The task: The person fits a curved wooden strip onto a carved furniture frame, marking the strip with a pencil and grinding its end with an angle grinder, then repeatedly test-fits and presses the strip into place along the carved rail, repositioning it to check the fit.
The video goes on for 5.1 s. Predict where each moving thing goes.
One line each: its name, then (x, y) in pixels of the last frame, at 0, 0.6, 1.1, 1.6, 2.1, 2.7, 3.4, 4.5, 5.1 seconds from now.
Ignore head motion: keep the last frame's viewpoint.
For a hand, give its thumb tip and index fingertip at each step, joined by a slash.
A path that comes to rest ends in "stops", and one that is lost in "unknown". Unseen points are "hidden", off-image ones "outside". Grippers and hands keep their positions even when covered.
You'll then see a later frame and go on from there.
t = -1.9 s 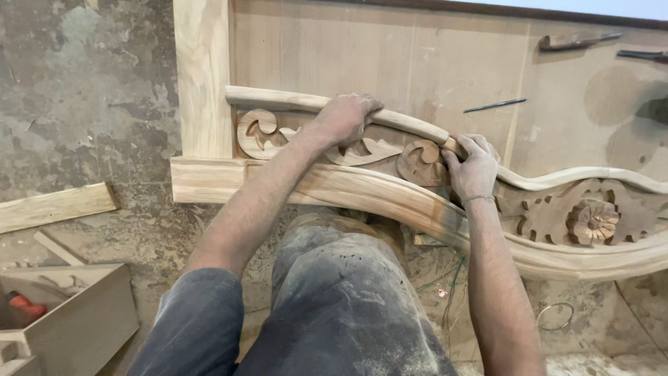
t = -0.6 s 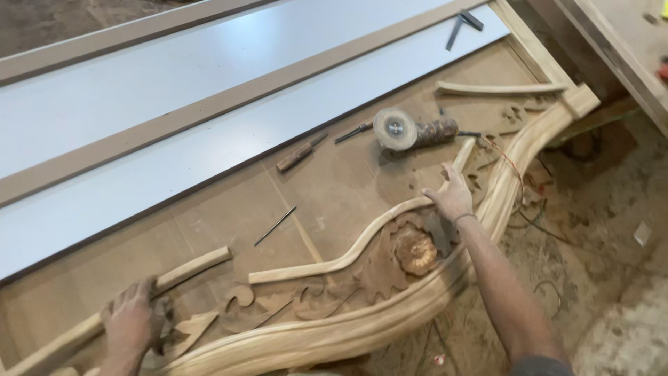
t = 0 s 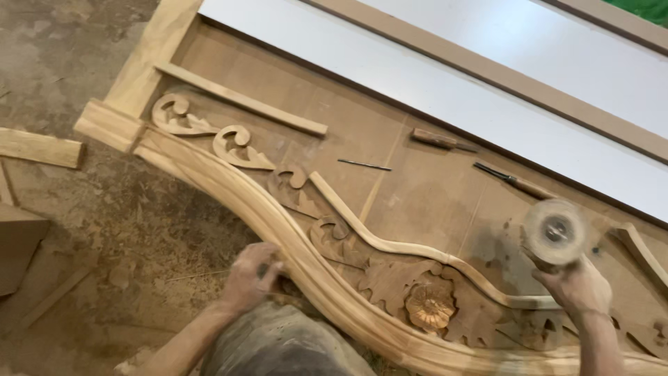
long gently arched wooden strip: (242, 101) (242, 101) (242, 101) (242, 101) (247, 109) (251, 190) (332, 300) (330, 295) (330, 294)
angle grinder with sanding disc: (562, 256) outside outside outside outside outside outside outside outside
left hand: (281, 265)/(280, 250) outside outside outside (302, 139)/(303, 120) (286, 231)/(312, 241) (340, 332)/(366, 354) (342, 342)/(368, 359) (343, 342)/(367, 357)
right hand: (531, 274)/(560, 268) outside outside outside outside outside outside outside outside

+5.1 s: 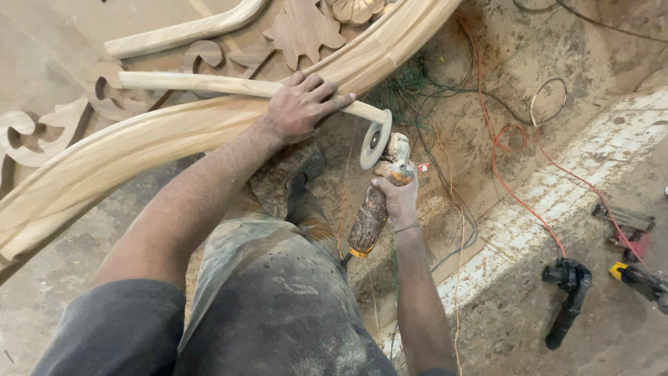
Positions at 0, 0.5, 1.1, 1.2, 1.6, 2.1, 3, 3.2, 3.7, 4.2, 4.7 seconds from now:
long gently arched wooden strip: (255, 88) (257, 87) (257, 87) (258, 88) (256, 88) (256, 88) (259, 88) (260, 87) (258, 87) (241, 86) (226, 21)
angle grinder with sanding disc: (380, 188) (380, 184) (381, 190) (383, 189) (383, 187) (385, 187) (379, 187) (380, 189) (383, 188) (445, 205) (491, 225)
left hand: (336, 113)/(360, 91) (336, 114)/(361, 91) (335, 119)/(361, 91) (333, 120)/(360, 90) (329, 115)/(359, 91) (330, 116)/(358, 92) (324, 123)/(358, 90) (327, 123)/(358, 90) (327, 115)/(354, 93) (326, 106)/(328, 78) (265, 45)/(244, 23)
right hand: (372, 176)/(389, 155) (374, 172)/(397, 147) (371, 177)/(391, 153) (373, 176)/(392, 152) (376, 175)/(396, 151) (376, 176)/(398, 150) (370, 176)/(396, 150) (369, 178)/(397, 153) (371, 173)/(393, 149) (448, 196)/(456, 182) (504, 214)/(499, 200)

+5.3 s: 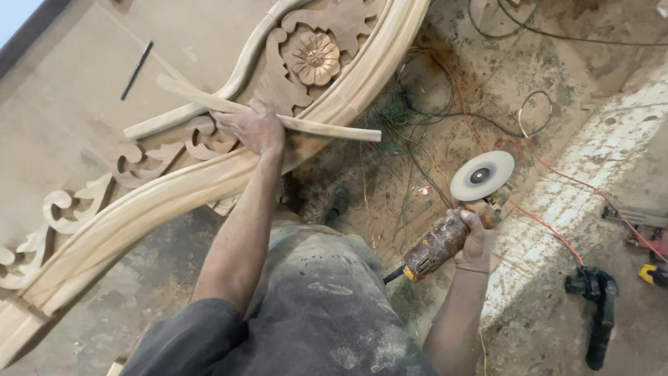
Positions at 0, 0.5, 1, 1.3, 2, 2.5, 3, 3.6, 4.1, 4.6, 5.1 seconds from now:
angle grinder with sanding disc: (461, 219) (427, 204) (398, 198) (397, 200) (397, 192) (398, 193) (399, 197) (397, 195) (444, 189) (509, 143) (469, 28)
left hand: (253, 96)/(203, 107) (339, 122)/(331, 122) (339, 121)/(330, 122) (339, 121)/(332, 121) (340, 117)/(332, 119) (339, 116)/(332, 119) (339, 114)/(331, 118) (338, 113)/(331, 116) (385, 189)/(388, 176) (443, 218)/(473, 172) (494, 116)/(449, 94)
right hand: (465, 214)/(471, 201) (419, 198)/(427, 181) (386, 191)/(402, 163) (386, 192)/(402, 163) (387, 186)/(402, 159) (388, 186)/(402, 159) (387, 191)/(401, 163) (384, 186)/(399, 157) (441, 167)/(443, 154) (516, 110)/(499, 99) (447, 46)/(461, 16)

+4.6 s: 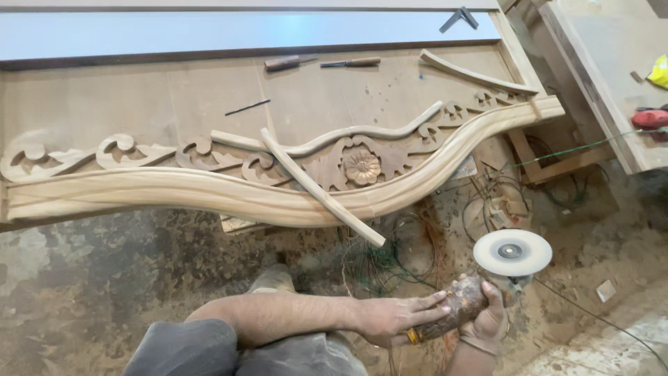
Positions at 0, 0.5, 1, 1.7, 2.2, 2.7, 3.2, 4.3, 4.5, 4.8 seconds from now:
long gently arched wooden strip: (317, 193) (317, 193) (317, 193) (264, 186) (72, 188) (83, 126) (126, 142) (124, 148) (123, 149) (137, 148)
angle grinder with sanding disc: (480, 290) (476, 203) (406, 99) (354, 83) (361, 83) stops
left hand: (406, 343)/(446, 306) (472, 275)/(443, 246) (371, 179)/(355, 165) (272, 191)/(243, 187) (88, 185)/(88, 168) (107, 130)/(116, 116) (127, 152)/(141, 140) (135, 153)/(149, 149) (139, 154)/(152, 149) (149, 158)/(159, 147)
right hand: (487, 284)/(476, 272) (455, 210)/(468, 200) (399, 124)/(399, 107) (354, 104)/(351, 87) (372, 148)/(382, 142) (239, 144)/(246, 131) (227, 155)/(232, 143) (222, 156)/(223, 142) (225, 155)/(224, 141) (230, 155)/(232, 144)

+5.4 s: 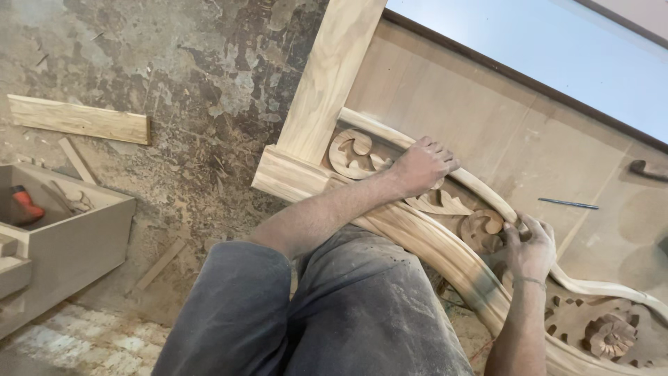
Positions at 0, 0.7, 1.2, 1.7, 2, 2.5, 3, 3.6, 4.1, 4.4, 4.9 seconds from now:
long gently arched wooden strip: (436, 158) (417, 154) (416, 155) (394, 145) (396, 146) (399, 145) (397, 140) (408, 144) (422, 154) stops
short S-curved wooden strip: (569, 283) (567, 288) (558, 284) (524, 267) (523, 268) (516, 263) (522, 261) (540, 269) (562, 281) stops
left hand: (440, 174)/(452, 164) (421, 171)/(447, 164) (414, 168)/(432, 157) (393, 155)/(403, 147) (394, 158)/(404, 151) (402, 157)/(411, 146) (408, 149)/(414, 146) (424, 162)/(434, 154) (430, 167)/(442, 161) (435, 171)/(446, 158) (444, 175)/(442, 164)
right hand: (506, 224)/(519, 210) (499, 225)/(514, 216) (510, 241)/(526, 234) (623, 305)/(637, 294) (621, 302)/(629, 293) (613, 295)/(619, 288) (616, 295)/(623, 286) (620, 296)/(639, 287) (502, 231)/(518, 218) (501, 219)/(514, 210) (500, 219)/(514, 209)

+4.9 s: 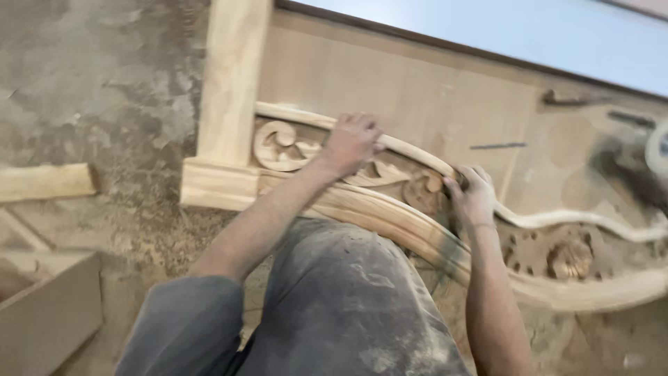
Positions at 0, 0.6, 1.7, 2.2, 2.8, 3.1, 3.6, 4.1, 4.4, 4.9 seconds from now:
long gently arched wooden strip: (358, 133) (348, 135) (336, 132) (329, 129) (335, 131) (336, 132) (338, 130) (356, 132) stops
short S-curved wooden strip: (517, 219) (520, 225) (482, 219) (483, 219) (492, 223) (496, 229) (499, 215) (530, 240) (503, 240) (505, 240)
left hand: (381, 148)/(377, 138) (434, 184)/(438, 165) (423, 183)/(429, 169) (418, 180)/(421, 165) (428, 186)/(436, 164) (435, 188)/(438, 173) (432, 185)/(440, 166) (451, 203)/(443, 189) (486, 260)/(483, 250) (500, 286)/(494, 281)
right hand: (445, 178)/(455, 166) (461, 198)/(477, 182) (570, 228)/(570, 215) (564, 226)/(565, 215) (571, 226)/(572, 215) (578, 231)/(576, 218) (492, 223)/(501, 203) (509, 247)/(517, 230) (501, 284)/(505, 269) (521, 293)/(528, 276)

